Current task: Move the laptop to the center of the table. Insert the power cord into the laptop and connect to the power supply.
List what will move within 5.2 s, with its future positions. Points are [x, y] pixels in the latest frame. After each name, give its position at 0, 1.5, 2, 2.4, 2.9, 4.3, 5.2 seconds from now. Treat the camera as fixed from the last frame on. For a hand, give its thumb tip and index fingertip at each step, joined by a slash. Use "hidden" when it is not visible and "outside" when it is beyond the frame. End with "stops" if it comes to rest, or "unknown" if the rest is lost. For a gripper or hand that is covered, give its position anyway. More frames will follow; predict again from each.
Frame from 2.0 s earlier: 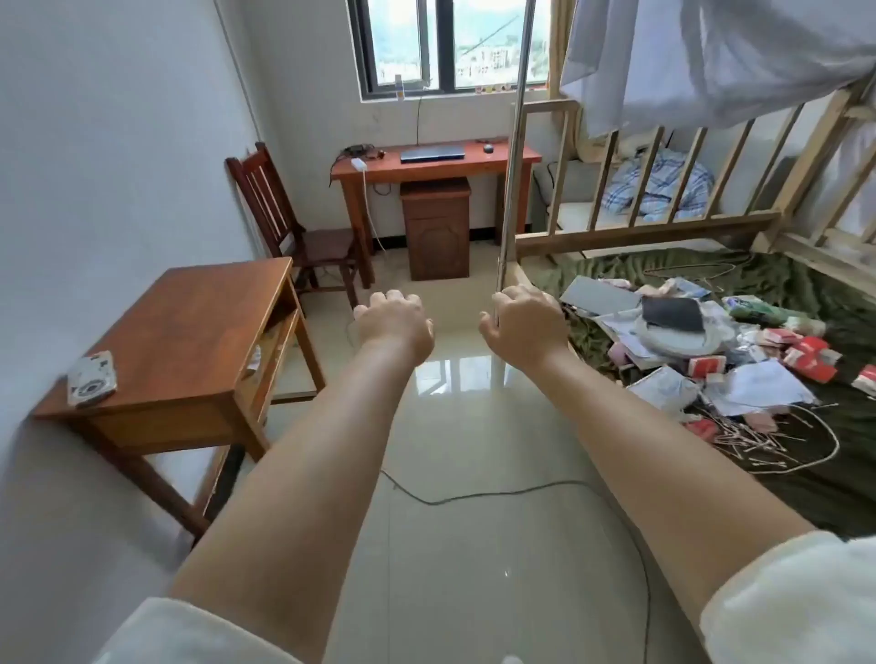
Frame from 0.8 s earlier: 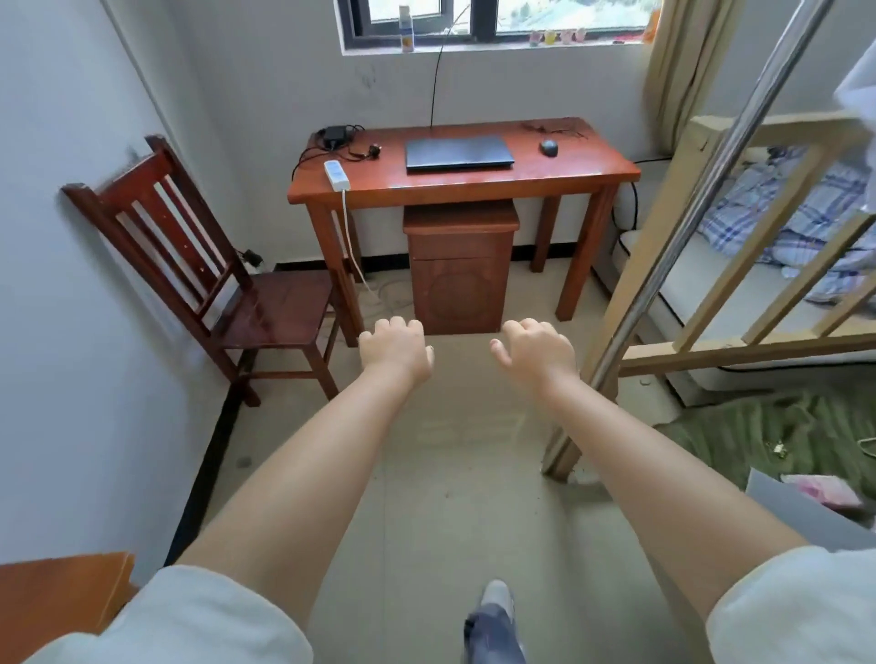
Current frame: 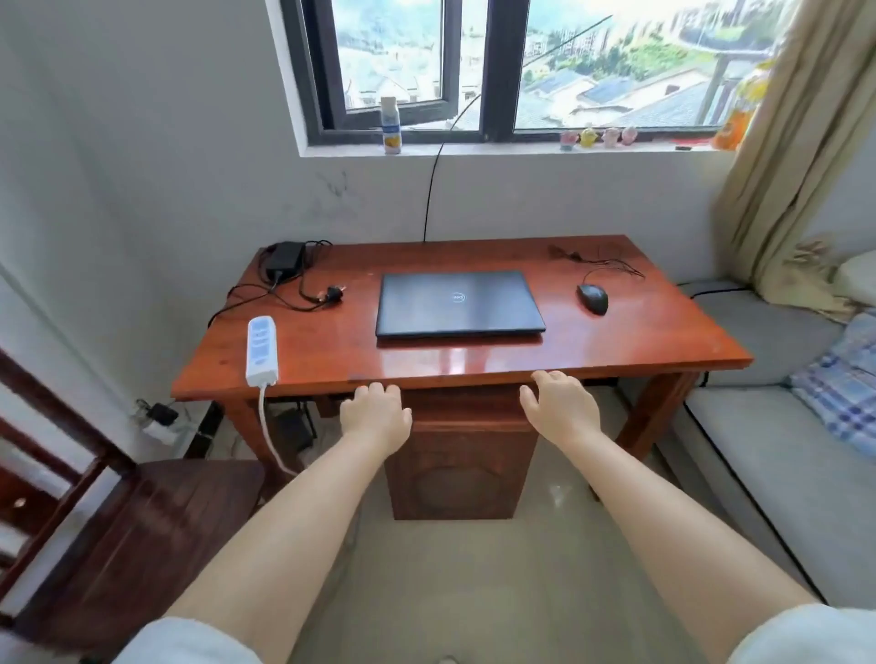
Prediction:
black charger cable with barrel connector: [309, 297] [309, 297] [309, 297] [311, 304] [346, 276] [367, 281] [368, 279]
left hand: [406, 405]/[387, 395] [396, 292]/[371, 306] [355, 287]/[349, 280] [301, 295]/[310, 291] [337, 274]/[336, 280] [361, 281]/[366, 282] [363, 281]/[369, 282]
right hand: [525, 384]/[536, 377] [496, 289]/[521, 286] [427, 287]/[433, 276] [376, 290]/[383, 282] [377, 282]/[386, 286] stops

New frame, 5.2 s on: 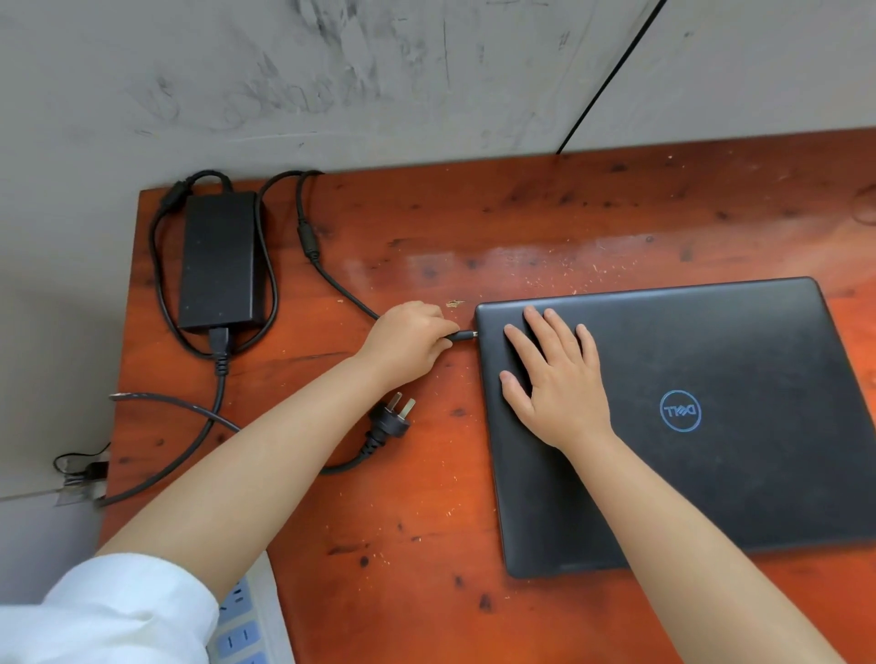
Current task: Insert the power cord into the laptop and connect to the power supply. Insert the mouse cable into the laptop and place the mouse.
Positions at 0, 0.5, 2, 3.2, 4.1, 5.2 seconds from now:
black power cord with three-pin plug: [390, 420] [390, 420] [189, 655] [194, 629] [216, 634] [210, 590]
left hand: [445, 334]/[454, 321] [457, 333]/[454, 329] [176, 661]/[174, 618] [190, 599]/[175, 591] [211, 590]/[191, 634] [396, 518]/[374, 476]
right hand: [506, 374]/[512, 331] [505, 372]/[512, 339] [368, 560]/[364, 512] [370, 557]/[371, 516] [374, 558]/[374, 519] [555, 512]/[554, 478]

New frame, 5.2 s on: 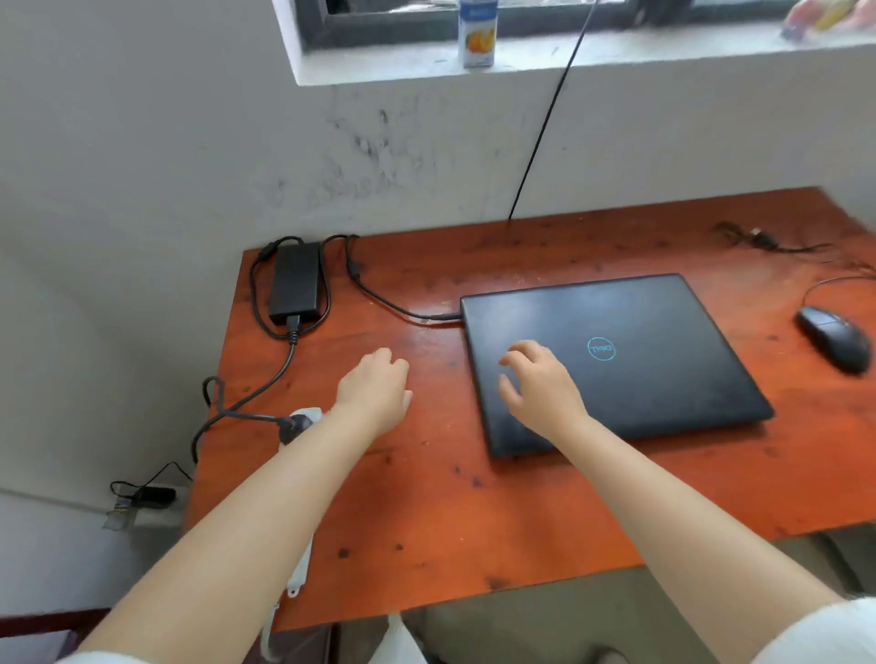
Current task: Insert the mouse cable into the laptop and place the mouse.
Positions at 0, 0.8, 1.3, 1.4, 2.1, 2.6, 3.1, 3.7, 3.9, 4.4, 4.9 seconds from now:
black mouse cable with USB plug: [764, 240] [764, 240] [764, 240] [765, 239] [713, 283] [690, 312] [691, 307] [694, 305] [703, 304] stops
black wired mouse: [835, 338] [835, 338] [835, 338] [835, 338] [835, 338] [835, 338] [835, 338] [835, 338] [835, 338] [817, 332] [790, 367]
left hand: [408, 387]/[394, 371] [743, 281]/[715, 266] [688, 268]/[662, 260] [673, 286]/[645, 277] [664, 331]/[631, 314] [661, 332]/[628, 314] [661, 331]/[629, 313] [662, 331]/[629, 314] [663, 331]/[631, 314] [669, 330]/[634, 318] [679, 334]/[649, 319]
right hand: [505, 374]/[505, 362] outside/[875, 268] [806, 244]/[801, 239] [787, 246]/[783, 241] [734, 278]/[721, 279] [704, 303]/[689, 304] [702, 301]/[689, 303] [698, 302]/[692, 305] [724, 298]/[713, 296] [798, 344]/[792, 322] [772, 379]/[772, 347]

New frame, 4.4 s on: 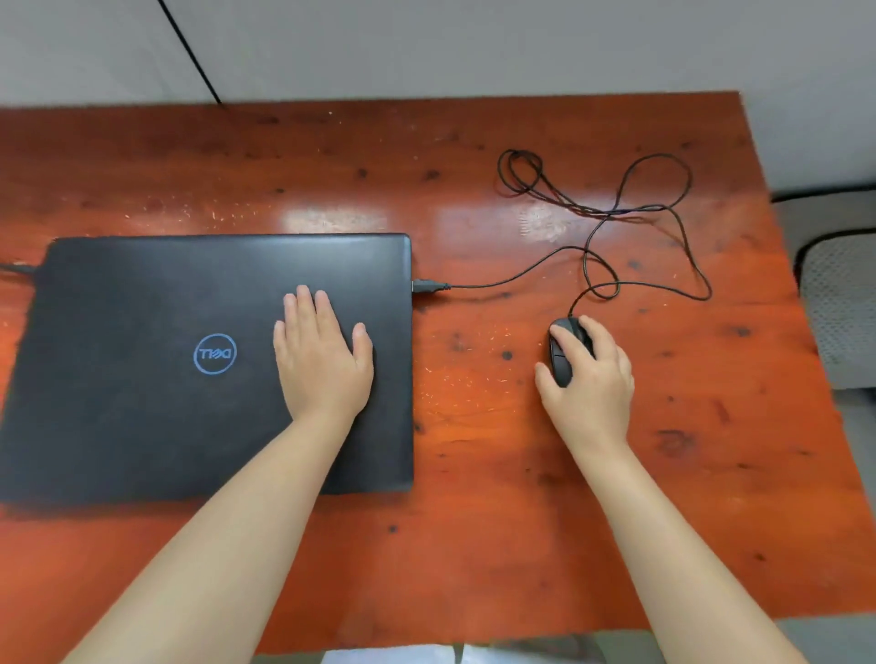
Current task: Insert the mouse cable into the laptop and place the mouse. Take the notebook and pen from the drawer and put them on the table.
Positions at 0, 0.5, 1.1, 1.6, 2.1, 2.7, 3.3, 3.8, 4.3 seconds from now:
black wired mouse: [572, 356] [500, 408] [502, 440] stops
red-brown wooden drawer: hidden hidden [304, 556] [304, 556] [304, 556] [297, 556] [292, 569] [284, 637] outside
left hand: [352, 328]/[316, 300] [356, 339]/[335, 305] outside outside [229, 586]/[180, 549] [197, 555]/[166, 545] [203, 550]/[167, 539] [195, 616]/[160, 596] [208, 650]/[214, 622]
right hand: [540, 369]/[550, 333] [463, 424]/[492, 372] outside outside [366, 580]/[408, 560] [378, 552]/[428, 542] [378, 558]/[429, 544] [410, 618]/[438, 600] [318, 640]/[335, 630]

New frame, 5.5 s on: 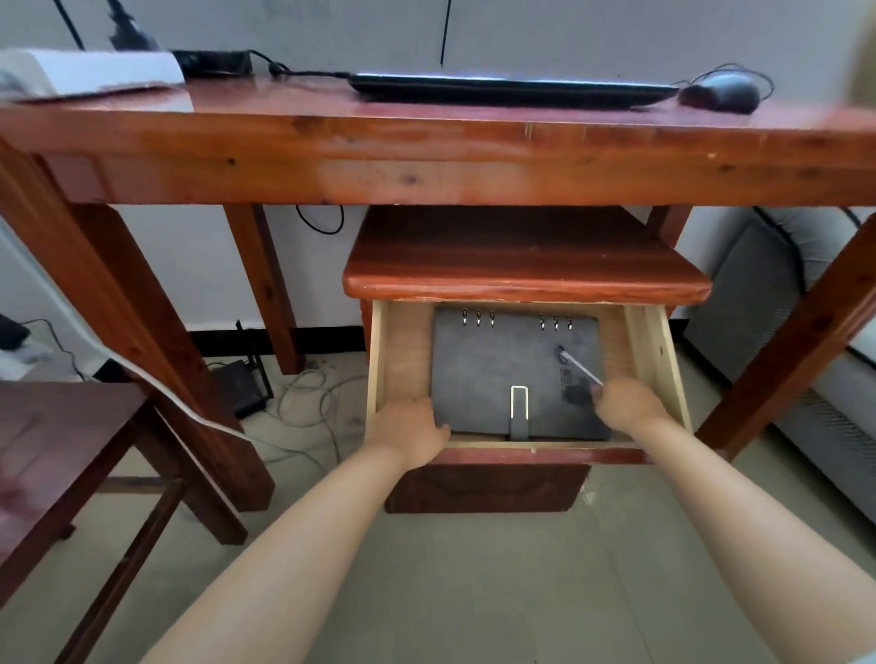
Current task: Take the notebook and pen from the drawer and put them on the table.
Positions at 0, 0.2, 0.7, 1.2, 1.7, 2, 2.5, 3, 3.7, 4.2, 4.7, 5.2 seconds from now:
red-brown wooden drawer: [520, 390] [520, 390] [520, 390] [520, 390] [520, 390] [529, 407] [538, 367] [522, 334] [569, 299] hidden hidden hidden
gray ring-bound notebook: [517, 375] [518, 373] [528, 369] [542, 439] [444, 562] [383, 540] [363, 472] [352, 435] [343, 290] outside [226, 18] [234, 76]
silver pen: [582, 368] [584, 371] [604, 347] [674, 377] [591, 473] [544, 514] [517, 426] [499, 372] [483, 291] outside [328, 13] [330, 57]
left hand: [444, 418]/[430, 411] [466, 403]/[443, 395] [459, 375]/[417, 376] [450, 403]/[401, 341] [411, 505]/[399, 485] [364, 506]/[354, 476] [345, 451]/[329, 431] [330, 425]/[313, 409] [288, 300]/[276, 284] outside [200, 31]/[167, 31] [211, 84]/[185, 86]
right hand: [587, 385]/[602, 390] [560, 401]/[591, 404] [574, 374]/[588, 379] [611, 412]/[615, 420] [598, 486]/[590, 499] [567, 521]/[562, 462] [548, 425]/[526, 378] [538, 383]/[508, 332] [458, 318]/[442, 321] outside [306, 7]/[307, 44] [314, 62]/[311, 67]

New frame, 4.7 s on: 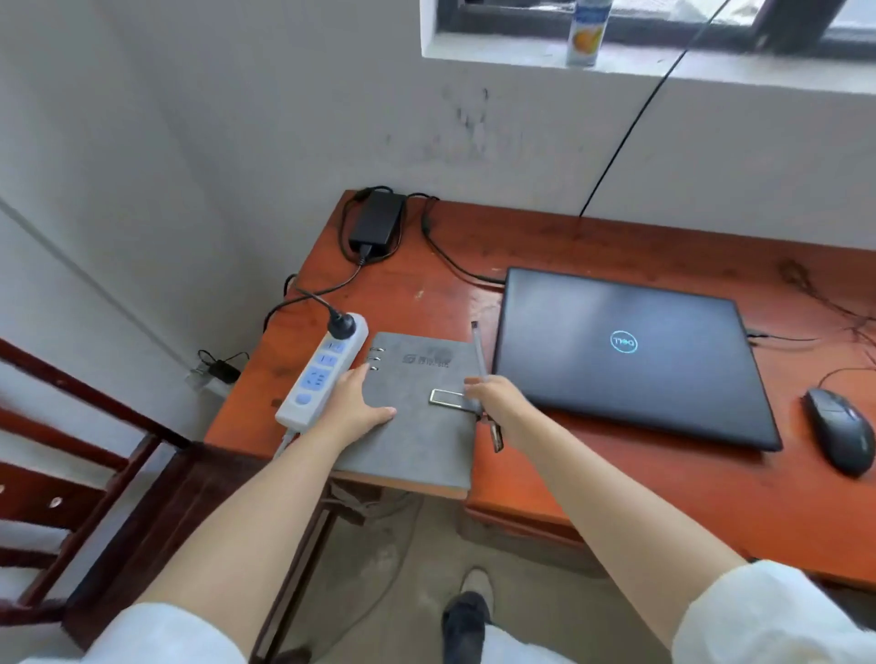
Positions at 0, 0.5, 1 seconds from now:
gray ring-bound notebook: [413, 411] [409, 391] [408, 389]
left hand: [395, 411]/[369, 365] [392, 392]/[371, 361] [391, 400]/[372, 367]
right hand: [469, 396]/[464, 391] [466, 386]/[463, 390] [478, 410]/[482, 404]

